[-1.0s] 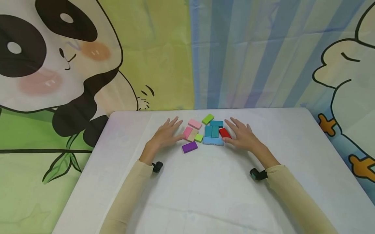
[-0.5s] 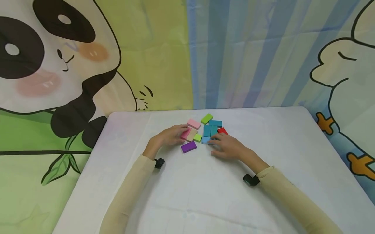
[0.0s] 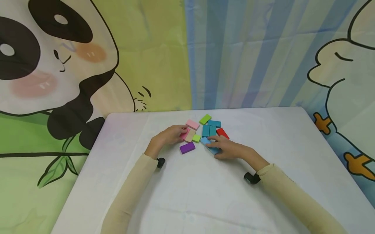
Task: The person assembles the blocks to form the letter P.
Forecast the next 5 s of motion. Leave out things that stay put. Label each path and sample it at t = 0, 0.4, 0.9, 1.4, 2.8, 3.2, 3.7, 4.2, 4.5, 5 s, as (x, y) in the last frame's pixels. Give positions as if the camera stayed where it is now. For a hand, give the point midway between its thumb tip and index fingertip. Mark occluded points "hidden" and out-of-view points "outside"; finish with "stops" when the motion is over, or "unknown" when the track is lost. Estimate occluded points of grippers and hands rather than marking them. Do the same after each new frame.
dark pink block: (185, 135) (185, 134) (185, 133) (183, 135) (125, 186) stops
long light blue block: (210, 146) (210, 147) (208, 148) (207, 148) (131, 165) stops
left hand: (185, 136) (185, 136) (185, 135) (182, 137) (122, 190) (121, 190) (122, 188) (125, 180) (123, 180) (126, 174)
right hand: (208, 152) (209, 152) (206, 154) (205, 155) (131, 171) (129, 172) (131, 171) (138, 157) (180, 128) (191, 126)

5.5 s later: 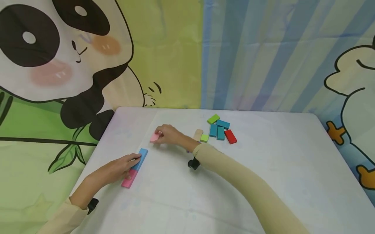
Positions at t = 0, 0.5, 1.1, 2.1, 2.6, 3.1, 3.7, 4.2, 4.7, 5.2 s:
light pink block: (155, 137) (147, 143) (146, 143) (149, 142) stops
purple block: (194, 147) (194, 147) (194, 147) (194, 147) (192, 149) (189, 155) (155, 131) stops
left hand: (133, 169) (134, 168) (133, 166) (138, 163) stops
right hand: (154, 138) (144, 147) (145, 147) (168, 141) (196, 154) (190, 159) (154, 133) (150, 133) (150, 133) (192, 138)

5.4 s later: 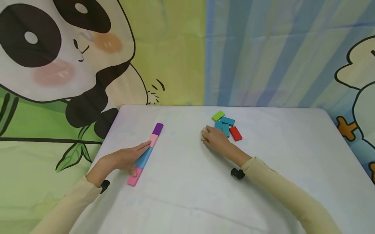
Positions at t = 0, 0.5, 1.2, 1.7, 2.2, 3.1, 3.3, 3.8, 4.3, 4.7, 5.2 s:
natural wood block: (203, 133) (196, 129) (161, 118) (161, 120) (160, 120) (163, 118) stops
lime green rectangular block: (218, 116) (218, 116) (218, 116) (218, 116) (218, 116) (221, 118) (222, 119) (221, 118) (210, 113) (197, 121) (178, 119)
right hand: (201, 138) (193, 130) (158, 119) (160, 123) (158, 120) (216, 118) (217, 118) (217, 118) (207, 115) (192, 121) (175, 120)

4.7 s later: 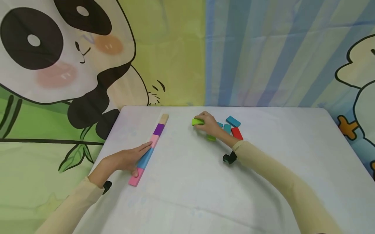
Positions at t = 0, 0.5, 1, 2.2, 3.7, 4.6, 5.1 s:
lime green rectangular block: (197, 122) (179, 119) (173, 119) stops
teal block: (233, 122) (233, 122) (233, 122) (231, 121) (183, 128) stops
right hand: (193, 122) (176, 120) (172, 120) (231, 121) (180, 131) (208, 126) (232, 129)

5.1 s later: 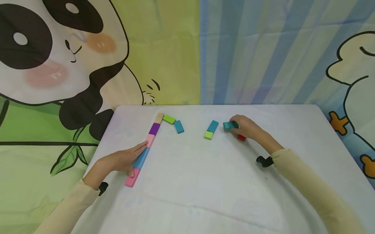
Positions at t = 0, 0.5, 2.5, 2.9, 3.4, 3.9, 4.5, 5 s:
teal block: (230, 125) (185, 140) (181, 138) stops
red block: (241, 138) (241, 138) (243, 134) (239, 146) (178, 158) (171, 156) (170, 154) (173, 152)
right hand: (227, 127) (185, 143) (243, 137) (239, 146) (178, 159) (171, 157) (171, 151) (215, 129)

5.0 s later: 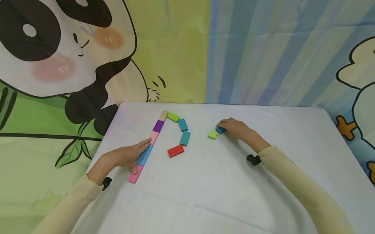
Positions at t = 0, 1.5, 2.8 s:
teal block: (220, 129) (159, 156) hidden
small lime green square block: (213, 135) (213, 135) (149, 156)
right hand: (220, 129) (158, 157) (145, 157)

